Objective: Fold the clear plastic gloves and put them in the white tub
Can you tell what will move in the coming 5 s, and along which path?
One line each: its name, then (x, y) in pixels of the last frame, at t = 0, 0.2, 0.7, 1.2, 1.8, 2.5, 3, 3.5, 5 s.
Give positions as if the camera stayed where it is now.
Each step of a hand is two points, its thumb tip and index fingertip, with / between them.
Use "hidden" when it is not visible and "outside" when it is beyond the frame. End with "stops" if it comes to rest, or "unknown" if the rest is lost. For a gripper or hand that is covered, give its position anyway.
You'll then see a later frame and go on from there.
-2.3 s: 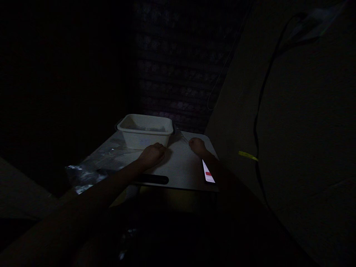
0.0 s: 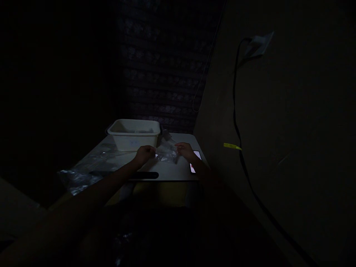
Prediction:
clear plastic glove: (166, 153) (166, 153) (166, 157) (170, 152) (170, 157) (165, 160) (164, 163) stops
left hand: (157, 151)/(155, 153) (156, 153)/(155, 151) (157, 154)/(157, 150) (161, 161)/(159, 163) (160, 163)/(160, 167) (166, 176)/(159, 161) (164, 176)/(153, 162) (165, 174)/(163, 165) (159, 166)/(157, 159)
right hand: (178, 150)/(174, 147) (179, 150)/(176, 147) (169, 161)/(172, 162) (183, 152)/(182, 154) (180, 152)/(178, 154) (173, 162)/(165, 160) (174, 165)/(176, 162) (167, 168)/(165, 168) (175, 162)/(173, 158)

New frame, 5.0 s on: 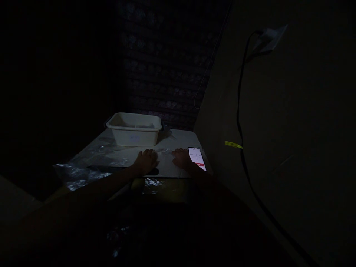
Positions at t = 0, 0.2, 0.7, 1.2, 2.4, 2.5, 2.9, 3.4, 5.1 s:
left hand: (158, 162)/(156, 155) (155, 156)/(153, 151) (166, 177)/(168, 166) (166, 178)/(168, 167) (171, 174)/(172, 164) (171, 174)/(171, 164) (180, 188)/(178, 180) (176, 187)/(173, 187) (167, 172)/(170, 164)
right hand: (175, 159)/(173, 154) (177, 153)/(175, 152) (174, 147)/(171, 145) (165, 148)/(161, 147) (180, 157)/(182, 150) (183, 156)/(183, 150) (184, 155)/(184, 155) (177, 152)/(175, 149) unknown

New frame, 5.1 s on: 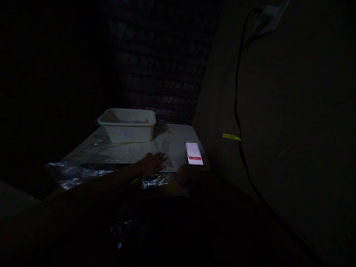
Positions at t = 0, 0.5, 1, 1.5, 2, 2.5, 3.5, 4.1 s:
clear plastic glove: (161, 162) (160, 162) (154, 157) (152, 157) (151, 157) (152, 157) (155, 158) (160, 160)
left hand: (164, 167)/(167, 159) (164, 168)/(168, 160) (131, 148)/(129, 148) (132, 148)/(132, 150) (132, 152)/(131, 154) unknown

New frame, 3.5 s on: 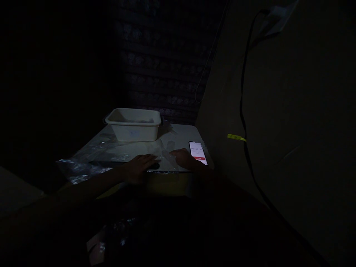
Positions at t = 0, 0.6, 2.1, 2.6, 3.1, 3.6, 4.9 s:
clear plastic glove: (159, 156) (165, 159) (160, 155) (161, 153) (164, 155) (161, 153) (166, 145)
left hand: (147, 175)/(159, 160) (156, 169)/(163, 165) (146, 156)/(145, 155) (148, 155)/(148, 150) (161, 158)/(162, 150) (162, 162)/(158, 151) (156, 141)/(158, 142)
right hand: (177, 158)/(169, 154) (182, 178)/(176, 160) (174, 156)/(174, 153) (173, 155)/(172, 152) (168, 148)/(166, 145) (162, 157)/(164, 150) (187, 135)/(177, 141)

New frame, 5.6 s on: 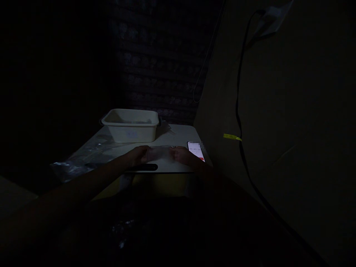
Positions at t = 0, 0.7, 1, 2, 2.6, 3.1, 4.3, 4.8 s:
clear plastic glove: (159, 154) (160, 153) (161, 150) (163, 155) (161, 159) (159, 158) (166, 156) (169, 159)

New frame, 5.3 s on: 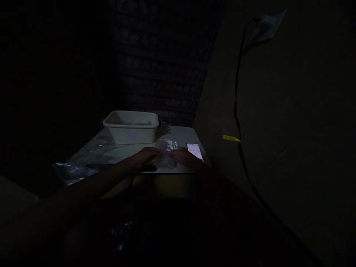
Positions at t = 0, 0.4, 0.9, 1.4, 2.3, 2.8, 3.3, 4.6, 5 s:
clear plastic glove: (167, 151) (166, 150) (164, 158) (166, 161) (166, 166) (165, 158) (160, 154) (139, 134) (142, 128)
left hand: (161, 154)/(162, 154) (161, 156)/(161, 155) (155, 157)/(160, 156) (162, 179)/(164, 157) (164, 174)/(166, 166) (161, 160)/(161, 163) (154, 150)/(154, 149) (130, 145)/(135, 142) (133, 143)/(136, 133)
right hand: (168, 153)/(171, 153) (168, 155)/(170, 154) (171, 158)/(166, 156) (173, 167)/(166, 155) (166, 177)/(163, 162) (166, 159)/(166, 158) (160, 151)/(160, 152) (144, 129)/(145, 130) (158, 127)/(156, 122)

